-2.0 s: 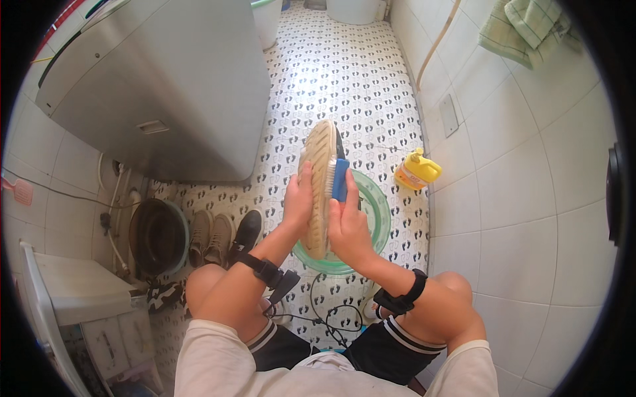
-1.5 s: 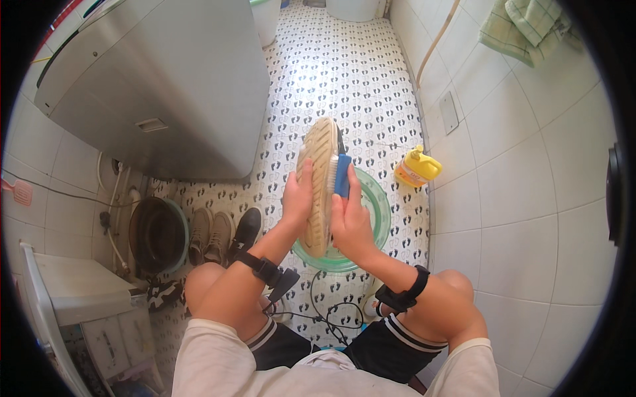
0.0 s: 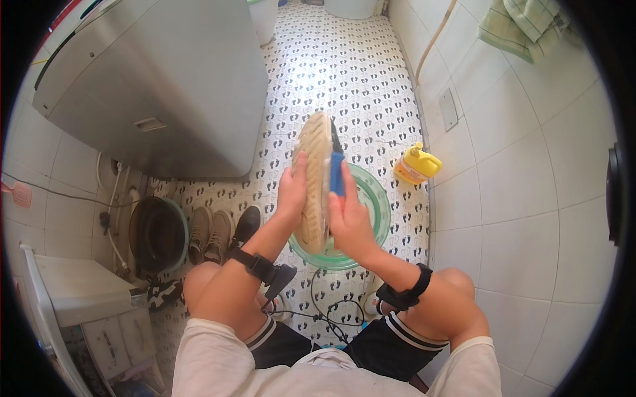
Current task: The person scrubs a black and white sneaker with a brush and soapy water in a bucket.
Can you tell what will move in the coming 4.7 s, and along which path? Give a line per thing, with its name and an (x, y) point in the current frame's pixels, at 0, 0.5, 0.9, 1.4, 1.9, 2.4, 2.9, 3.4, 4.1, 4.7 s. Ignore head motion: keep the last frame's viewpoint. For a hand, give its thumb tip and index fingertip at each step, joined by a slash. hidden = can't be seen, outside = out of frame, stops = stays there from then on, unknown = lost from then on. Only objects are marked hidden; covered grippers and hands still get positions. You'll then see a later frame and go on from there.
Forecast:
black and white sneaker with tan sole: (316, 181) (314, 178) (311, 172) (307, 172) (307, 171) (314, 179) (305, 179) (315, 182) (309, 187) (312, 193)
blue scrub brush: (335, 175) (331, 178) (326, 189) (323, 198) (322, 190) (333, 177) (323, 187) (340, 170) (331, 178) (339, 171)
left hand: (301, 154)/(309, 167) (297, 149)/(308, 162) (289, 144)/(301, 159) (284, 143)/(300, 158) (284, 140)/(303, 155) (297, 151)/(309, 161) (290, 151)/(299, 162) (293, 150)/(311, 159) (283, 147)/(305, 154) (293, 149)/(309, 162)
right hand: (331, 197)/(347, 163) (331, 202)/(343, 165) (328, 215)/(335, 175) (329, 220)/(330, 182) (328, 215)/(333, 174) (338, 203)/(349, 163) (327, 209)/(338, 170) (340, 196)/(356, 158) (332, 203)/(345, 163) (339, 197)/(354, 159)

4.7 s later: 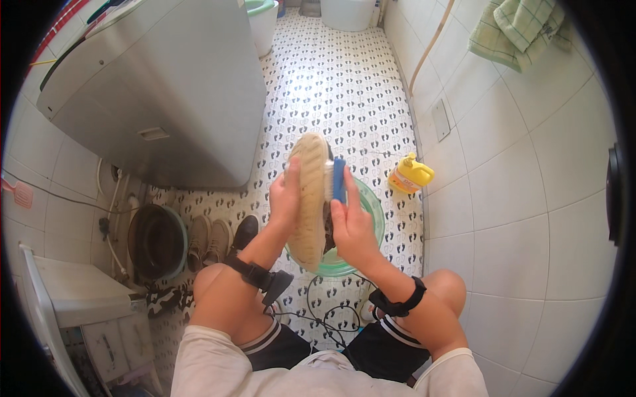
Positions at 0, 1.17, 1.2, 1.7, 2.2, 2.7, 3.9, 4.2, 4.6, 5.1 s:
blue scrub brush: (336, 180) (349, 168) (347, 173) (343, 177) (338, 182) (341, 179) (348, 175) (347, 179) (358, 163) (348, 160)
left hand: (292, 159)/(307, 172) (309, 165)/(315, 181) (309, 164)/(316, 180) (304, 163)/(310, 179) (302, 162)/(311, 178) (303, 165)/(312, 178) (304, 167)/(312, 181) (307, 167)/(312, 181) (316, 173)/(317, 183) (306, 166)/(316, 179)
right hand: (336, 205)/(350, 169) (346, 191)/(362, 159) (344, 195)/(361, 162) (340, 196)/(359, 164) (336, 205)/(352, 172) (339, 201)/(355, 168) (346, 197)/(361, 166) (345, 199)/(360, 168) (354, 184)/(368, 156) (351, 181)/(356, 152)

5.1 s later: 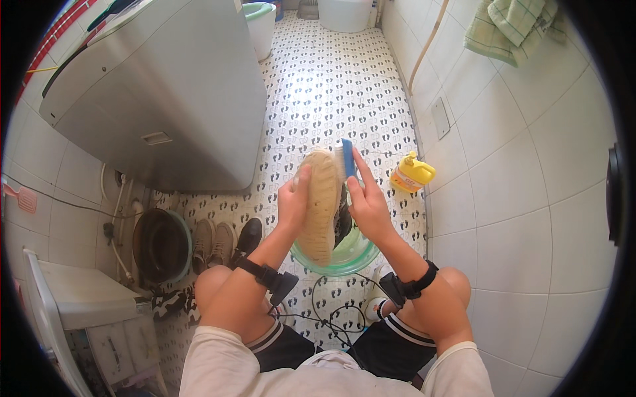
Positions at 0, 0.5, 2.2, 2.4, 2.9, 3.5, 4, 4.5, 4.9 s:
black and white sneaker with tan sole: (320, 206) (321, 205) (323, 210) (321, 208) (322, 213) (320, 221) (319, 223) stops
blue scrub brush: (347, 160) (351, 161) (355, 167) (354, 170) (350, 175) (345, 192) (351, 197) (345, 197) (344, 197)
left hand: (306, 168)/(316, 180) (314, 171)/(318, 178) (329, 183)/(319, 186) (328, 180)/(320, 186) (337, 196)/(321, 197) (344, 217)/(320, 201) (342, 221)/(318, 203) (347, 225)/(330, 202) (347, 226)/(329, 203)
right hand: (350, 180)/(355, 152) (359, 182)/(360, 153) (368, 185)/(360, 160) (369, 186)/(360, 162) (363, 188)/(353, 168) (362, 202)/(349, 184) (368, 206)/(356, 193) (363, 207)/(352, 197) (363, 208)/(356, 198)

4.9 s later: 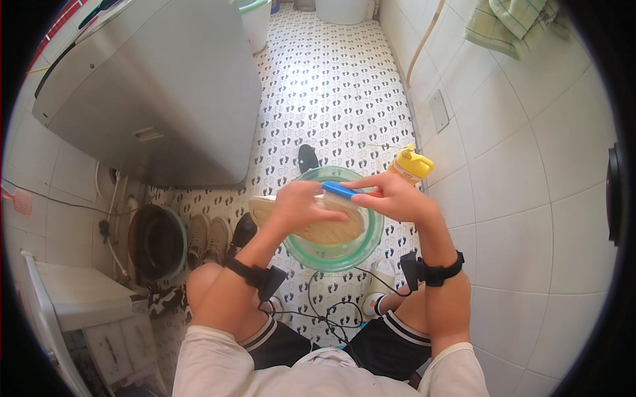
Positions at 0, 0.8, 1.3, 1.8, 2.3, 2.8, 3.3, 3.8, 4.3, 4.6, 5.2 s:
black and white sneaker with tan sole: (315, 221) (313, 218) (314, 216) (315, 212) (314, 205) (308, 202) (316, 204) (308, 198) (303, 195) (307, 196) (306, 199)
blue scrub brush: (339, 192) (340, 186) (335, 181) (338, 176) (350, 173) (347, 166) (345, 160) (346, 155) (340, 163) (343, 159) (342, 164)
left hand: (342, 221)/(323, 198) (332, 214)/(312, 197) (333, 205)/(313, 194) (327, 198)/(308, 192) (324, 188)/(308, 187) (318, 175)/(309, 180) (321, 178)/(314, 182) (310, 163)/(310, 172) (296, 155)/(303, 168) (300, 154)/(307, 164) (299, 154)/(304, 170)
right hand: (359, 202)/(351, 193) (357, 197)/(345, 185) (354, 193)/(343, 180) (356, 188)/(345, 173) (365, 185)/(353, 168) (363, 181)/(353, 164) (360, 178)/(353, 159) (356, 176)/(351, 155) (349, 181)/(346, 161) (350, 178)/(349, 159) (345, 184)/(353, 157)

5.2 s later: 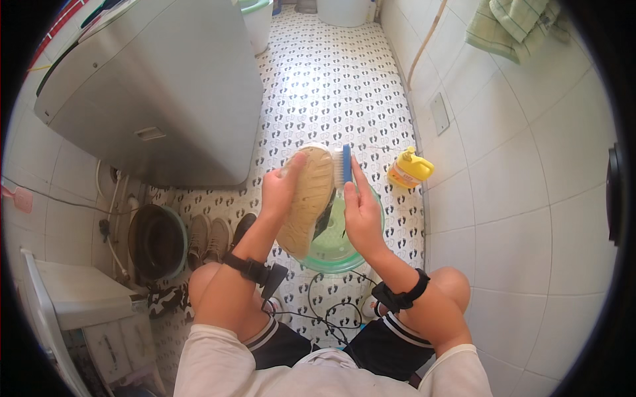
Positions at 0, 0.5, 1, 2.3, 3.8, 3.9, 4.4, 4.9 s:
blue scrub brush: (344, 166) (348, 158) (348, 159) (343, 166) (336, 171) (331, 183) stops
left hand: (301, 156)/(306, 171) (307, 160)/(310, 177) (309, 158)/(311, 173) (298, 152)/(310, 169) (290, 149)/(308, 165) (283, 146)/(302, 162) stops
right hand: (347, 185)/(355, 159) (350, 180)/(358, 154) (351, 178)/(357, 154) (341, 189)/(351, 161) (336, 193)/(348, 162) (330, 205)/(340, 174) (328, 206)/(339, 175) (326, 208)/(338, 177)

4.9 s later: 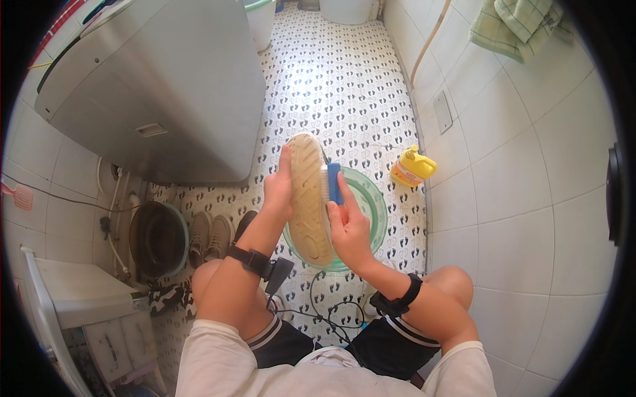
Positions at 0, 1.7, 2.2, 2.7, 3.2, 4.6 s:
black and white sneaker with tan sole: (310, 198) (313, 199) (310, 198) (314, 201) (311, 198) (323, 202)
blue scrub brush: (333, 184) (338, 178) (333, 178) (338, 173) (333, 181) (349, 158)
left hand: (285, 145)/(302, 162) (286, 144)/(306, 158) (281, 145)/(307, 156) (287, 147)/(313, 160) (280, 144)/(310, 155) (299, 148)/(320, 167)
right hand: (330, 206)/(342, 175) (336, 199)/(349, 168) (334, 200)/(344, 169) (337, 198)/(348, 165) (334, 206)/(342, 172) (348, 182)/(358, 148)

